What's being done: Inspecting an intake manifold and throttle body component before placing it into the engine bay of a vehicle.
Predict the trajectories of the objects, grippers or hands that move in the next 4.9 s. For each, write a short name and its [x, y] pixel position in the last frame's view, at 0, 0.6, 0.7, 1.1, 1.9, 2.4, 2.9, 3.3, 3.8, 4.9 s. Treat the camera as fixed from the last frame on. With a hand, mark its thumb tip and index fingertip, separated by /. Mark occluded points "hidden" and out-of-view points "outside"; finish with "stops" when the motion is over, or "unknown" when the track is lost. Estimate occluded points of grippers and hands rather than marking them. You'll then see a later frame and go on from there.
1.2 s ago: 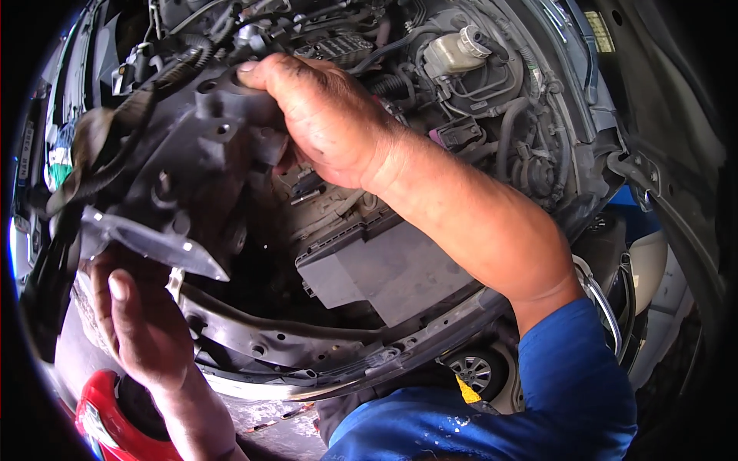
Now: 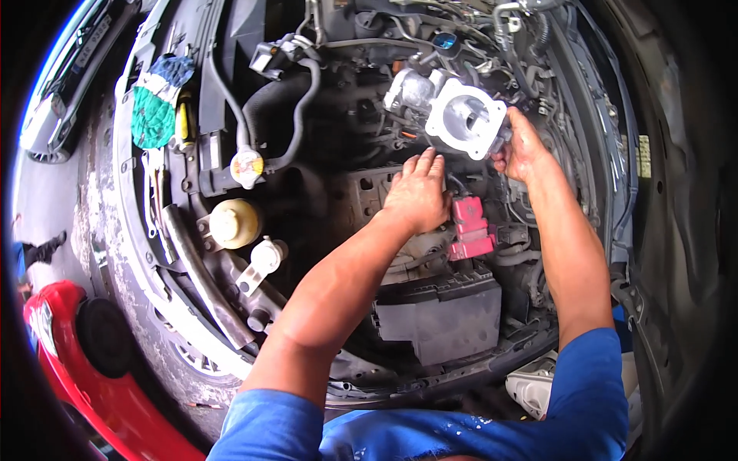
silver metal intake manifold: [455, 113] [446, 112] [446, 114] [419, 119] [414, 122] [412, 122] [406, 123] [401, 125] [393, 124] [390, 123]
left hand: [444, 194]/[434, 156] [447, 185]/[441, 138] [451, 186]/[446, 146] [449, 182]/[437, 150] [453, 189]/[439, 152] [454, 172]/[429, 148] [437, 170]/[414, 155] [441, 177]/[412, 139] [427, 153]/[418, 147] [421, 140]/[431, 134]
right hand: [502, 106]/[488, 126] [492, 99]/[479, 119] [492, 100]/[481, 120] [463, 100]/[459, 119] [458, 97]/[453, 113] [454, 97]/[451, 115] [451, 99]/[447, 120] [448, 101]/[441, 121] [441, 97]/[439, 116] [437, 98]/[436, 118]

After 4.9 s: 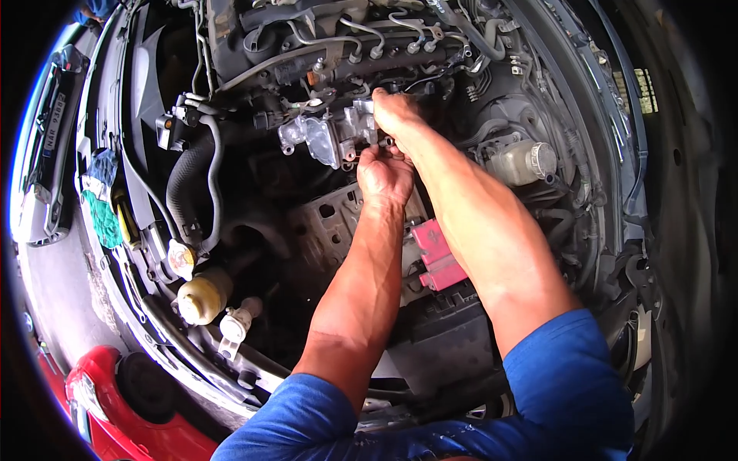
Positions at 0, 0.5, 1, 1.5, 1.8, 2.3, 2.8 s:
right hand: [376, 87]/[386, 108] [381, 84]/[383, 109] [375, 85]/[375, 108] [368, 86]/[365, 102] [369, 94]/[368, 112] [374, 84]/[372, 108] [370, 83]/[371, 105]

